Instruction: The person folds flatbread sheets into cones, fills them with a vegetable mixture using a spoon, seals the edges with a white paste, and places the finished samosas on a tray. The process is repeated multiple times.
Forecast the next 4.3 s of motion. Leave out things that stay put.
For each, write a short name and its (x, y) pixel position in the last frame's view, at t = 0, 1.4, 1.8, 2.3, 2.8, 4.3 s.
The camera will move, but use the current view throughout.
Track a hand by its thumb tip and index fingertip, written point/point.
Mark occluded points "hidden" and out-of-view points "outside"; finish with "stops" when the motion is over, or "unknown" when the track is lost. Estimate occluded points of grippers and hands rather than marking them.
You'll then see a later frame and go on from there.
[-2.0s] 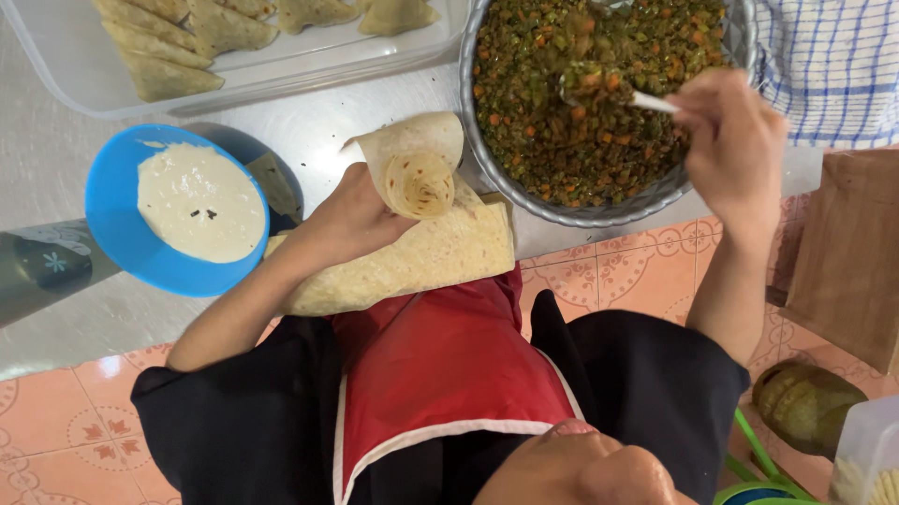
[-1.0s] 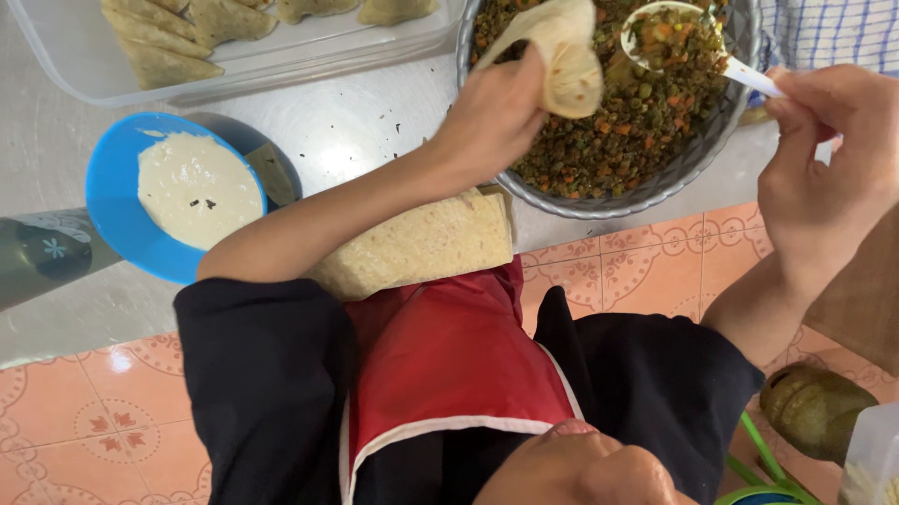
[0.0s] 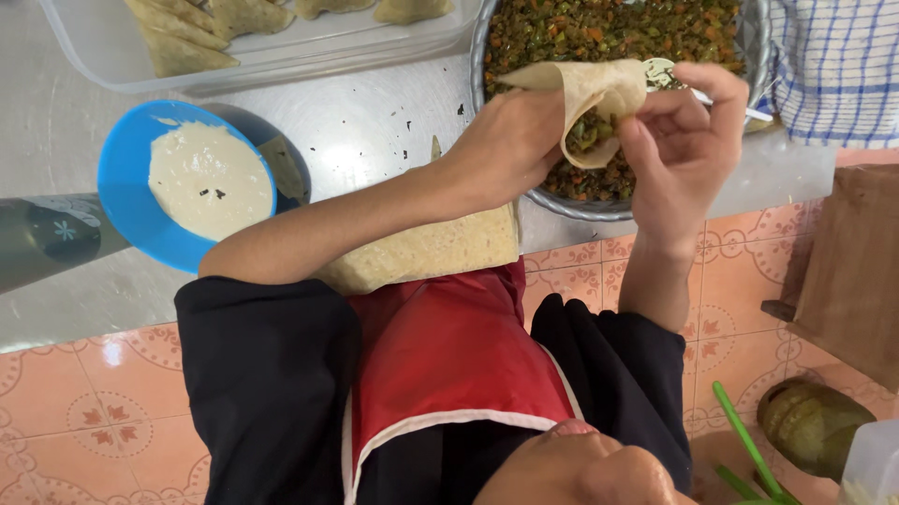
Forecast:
flatbread samosa wrapper: (593, 104) (562, 136) (575, 117) (557, 118) (508, 105) (336, 208)
left hand: (563, 143)/(581, 111) (550, 137)/(546, 110) (532, 135)/(516, 129) (524, 187)/(541, 168) (517, 198)/(511, 139) (327, 250)/(309, 213)
right hand: (634, 119)/(686, 77) (570, 164)/(576, 112) (598, 127)/(595, 108) (568, 133)/(598, 96) (542, 152)/(593, 80) (372, 224)/(372, 173)

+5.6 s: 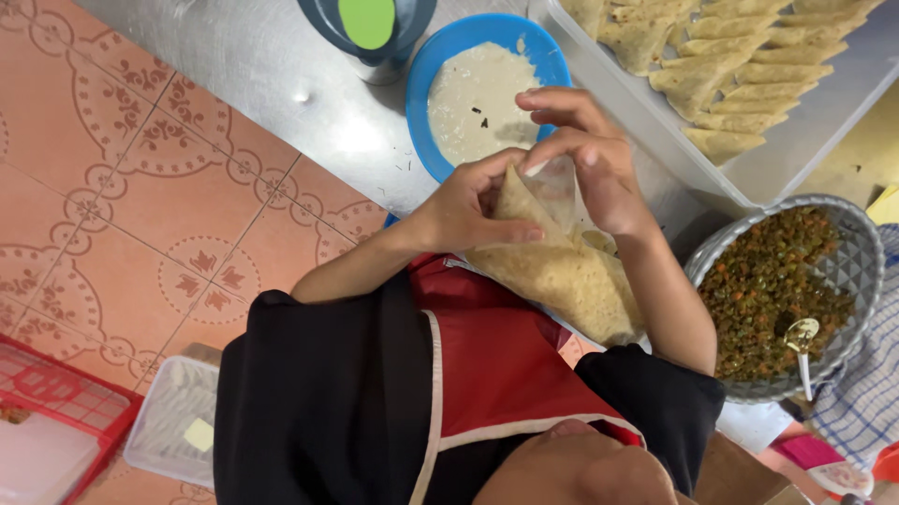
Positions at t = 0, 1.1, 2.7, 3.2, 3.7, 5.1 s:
flatbread samosa wrapper: (534, 199) (595, 182) hidden hidden hidden hidden
flatbread samosa wrapper: (565, 278) (565, 278) (565, 278) (565, 278) (568, 271) (653, 277)
left hand: (533, 234)/(549, 165) (599, 205)/(598, 143) (632, 36)/(651, 36) unknown
right hand: (599, 154)/(541, 175) (539, 279)/(552, 240) (634, 265)/(662, 246) (631, 272)/(663, 249) (650, 279)/(671, 266) (674, 272)/(750, 262)

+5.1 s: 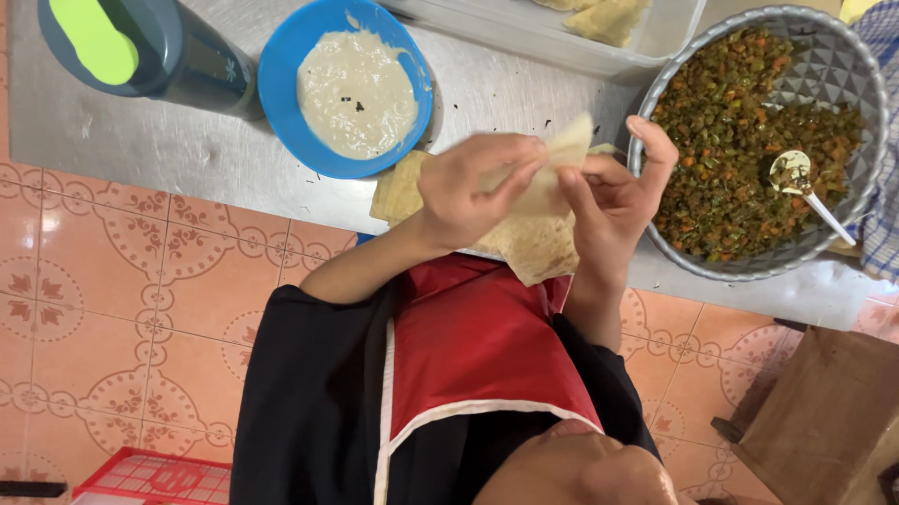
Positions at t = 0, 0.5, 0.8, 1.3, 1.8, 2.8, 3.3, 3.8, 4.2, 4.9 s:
white plastic spoon: (809, 195) (809, 195) (809, 195) (809, 195) (809, 195) (810, 205) (767, 181) (756, 205) (746, 183) (857, 178)
flatbread samosa wrapper: (541, 189) (594, 157) (548, 209) (558, 215) (573, 246) (540, 163) (575, 148) (654, 143) (728, 124) (777, 137)
left hand: (548, 169)/(531, 142) (536, 184)/(545, 142) (527, 163)/(537, 147) (518, 203)/(543, 174) (479, 257)/(536, 254) (536, 212)/(557, 191) (562, 196)/(585, 171) (606, 185)/(625, 164) (650, 156)/(682, 130) (698, 175)/(728, 127)
right hand: (570, 174)/(637, 128) (597, 157)/(673, 129) (590, 199)/(644, 198) (551, 219)/(632, 189) (579, 251)/(594, 218) (848, 226)/(875, 208) (812, 199)/(810, 196) (793, 235)/(791, 234) (790, 220)/(776, 209) outside

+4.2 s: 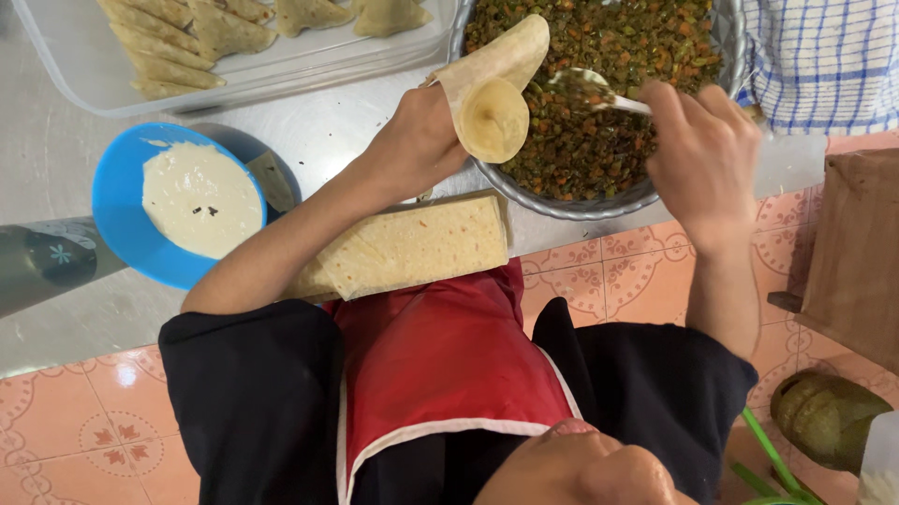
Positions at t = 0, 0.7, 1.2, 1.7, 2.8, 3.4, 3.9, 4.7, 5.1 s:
white plastic spoon: (612, 100) (666, 68) (718, 79) (656, 87) stops
flatbread samosa wrapper: (492, 95) (586, 57) (569, 71) (534, 118) (428, 163) (400, 179) (423, 255) (389, 211) (368, 248)
left hand: (482, 137)/(489, 103) (569, 112)/(567, 54) (567, 129)/(569, 69) (527, 182)/(520, 133) (424, 201)/(440, 175) (427, 232)/(401, 193) (393, 289)/(392, 276) (367, 256)/(342, 240) (333, 282)/(310, 254)
right hand: (681, 110)/(658, 109) (750, 73)/(750, 84) (753, 124)/(772, 117) (553, 173)/(551, 125) (452, 191)/(463, 149) (425, 211)/(457, 129) (437, 201)/(432, 142) (401, 235)/(430, 169) (420, 253)/(425, 194)

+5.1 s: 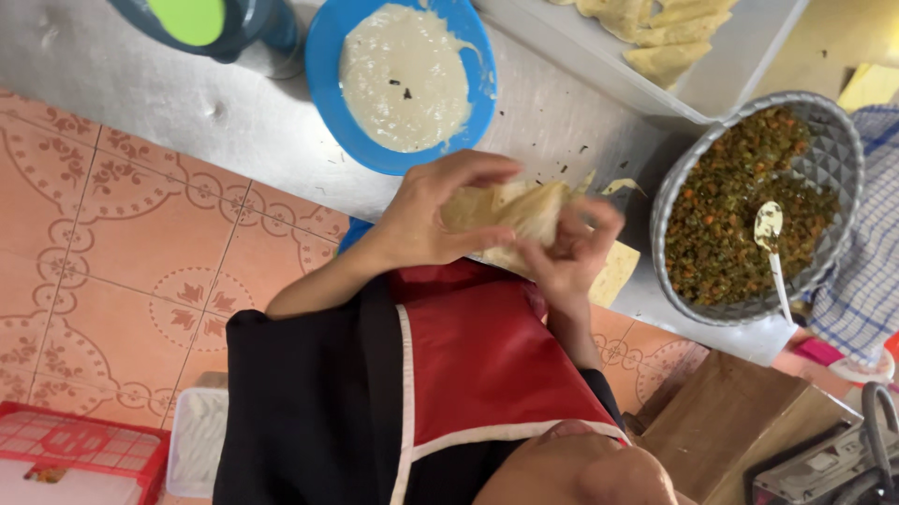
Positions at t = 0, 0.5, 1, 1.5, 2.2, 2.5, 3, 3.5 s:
flatbread samosa wrapper: (517, 213) (498, 244) (382, 143) (472, 163) (536, 158) (551, 188) (567, 206) (566, 195)
left hand: (506, 228)/(503, 188) (462, 282)/(486, 219) (408, 180)/(388, 117) (477, 207)/(468, 128) (545, 190)/(535, 120) (553, 215)/(549, 142) (569, 213)/(591, 179) (559, 206)/(577, 166)
right hand: (521, 241)/(578, 202) (523, 245)/(541, 206) (458, 127)/(461, 105) (503, 122)/(459, 148) (492, 256)/(508, 208) (586, 217)/(609, 186) (585, 219)/(635, 193) (592, 205)/(624, 154)

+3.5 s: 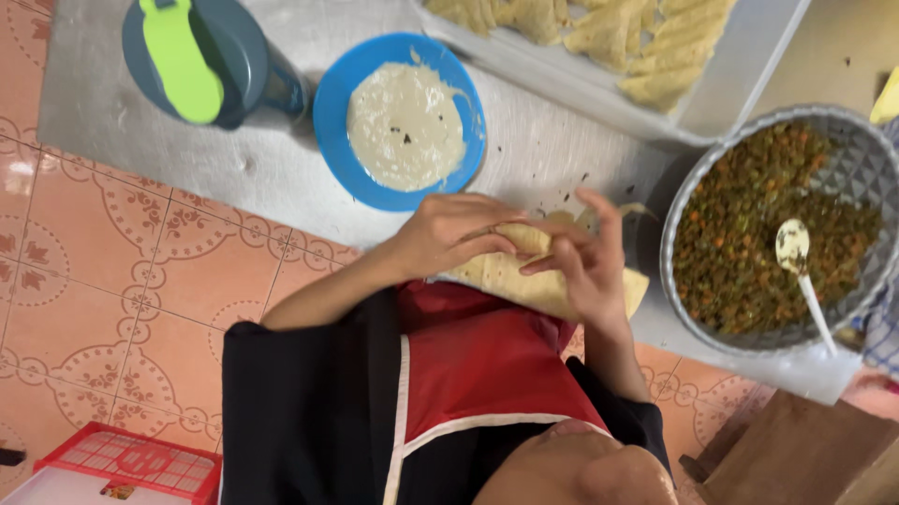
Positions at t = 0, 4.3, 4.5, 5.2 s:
left hand: (511, 249)/(524, 212) outside unknown
right hand: (554, 244)/(581, 194) (617, 108)/(633, 85) (554, 268)/(577, 227) (527, 277)/(541, 250)

